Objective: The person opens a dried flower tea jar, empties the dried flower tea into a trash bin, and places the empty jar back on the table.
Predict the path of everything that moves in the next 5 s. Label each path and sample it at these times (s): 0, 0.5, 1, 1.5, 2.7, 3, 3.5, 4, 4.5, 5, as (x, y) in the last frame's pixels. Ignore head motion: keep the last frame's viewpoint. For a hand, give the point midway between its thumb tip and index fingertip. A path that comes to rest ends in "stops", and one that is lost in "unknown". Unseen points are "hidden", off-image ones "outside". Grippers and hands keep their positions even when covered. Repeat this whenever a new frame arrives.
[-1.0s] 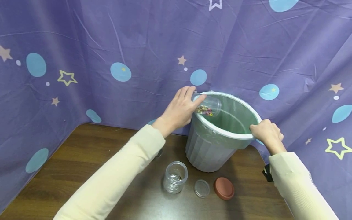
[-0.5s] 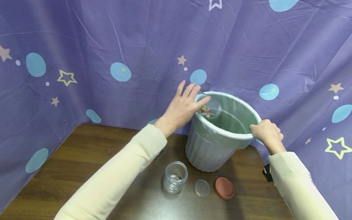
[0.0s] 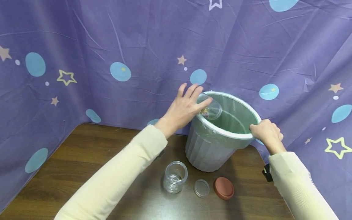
left hand: (199, 101) (202, 102) (199, 102) (196, 104) (197, 93) (199, 95) (205, 97) (204, 96) (202, 98) (198, 97)

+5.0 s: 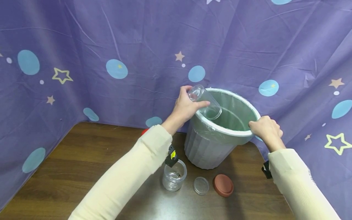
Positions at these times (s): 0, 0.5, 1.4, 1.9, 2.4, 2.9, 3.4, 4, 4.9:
tall clear plastic jar: (205, 102) (204, 102) (201, 102) (195, 106) (187, 112) (186, 112) (179, 115) (176, 122) (175, 129)
left hand: (196, 94) (195, 95) (190, 101) (187, 106) (185, 111) (186, 106) (178, 108) (174, 117) (172, 125)

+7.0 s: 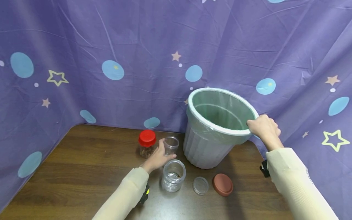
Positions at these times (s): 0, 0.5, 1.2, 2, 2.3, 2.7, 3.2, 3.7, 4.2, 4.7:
left hand: (166, 147) (165, 149) (163, 151) (163, 151) (162, 151) (163, 151) (162, 152) (161, 151) stops

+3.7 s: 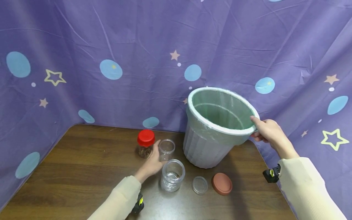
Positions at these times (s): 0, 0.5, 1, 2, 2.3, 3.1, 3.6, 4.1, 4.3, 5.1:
left hand: (159, 151) (158, 150) (160, 149) (159, 149) (155, 146) (143, 137) (136, 138) (140, 142) (141, 144) (142, 148)
right hand: (247, 124) (253, 123) (247, 131) (203, 158) (193, 159) (182, 157) (179, 158) (175, 160) stops

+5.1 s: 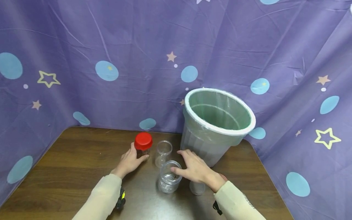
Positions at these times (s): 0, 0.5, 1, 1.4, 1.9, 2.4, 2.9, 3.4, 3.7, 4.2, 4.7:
clear jar of brown dried flower tea: (142, 152) (141, 154) (137, 155) (137, 150) (144, 145) (153, 148) (162, 153) (168, 155) (167, 155) (170, 155) (170, 153)
red screw lid: (144, 141) (142, 144) (141, 145) (141, 140) (151, 137) (164, 141) (176, 150) (183, 149) (183, 149) (187, 149) (186, 149)
left hand: (139, 149) (137, 151) (134, 152) (135, 147) (143, 143) (152, 146) (160, 152) (166, 156) (166, 157) (167, 155) (168, 154)
right hand: (171, 160) (174, 160) (174, 157) (175, 154) (176, 148) (175, 146) (172, 144) (173, 144) (174, 144) (177, 141) (178, 141)

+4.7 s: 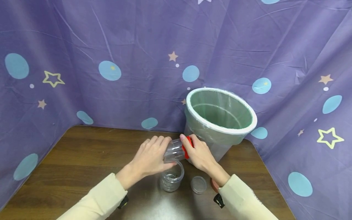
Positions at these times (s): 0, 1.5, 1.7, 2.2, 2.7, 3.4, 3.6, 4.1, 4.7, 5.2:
clear jar of brown dried flower tea: (171, 152) (171, 156) (170, 159) (170, 155) (170, 153) (169, 154) (167, 155) (166, 154) (170, 153) (170, 153)
left hand: (169, 152) (173, 162) (173, 162) (172, 155) stops
right hand: (180, 140) (183, 145) (181, 147) (179, 143) (180, 144) (178, 146) (176, 149) (176, 150) (183, 145) (180, 145)

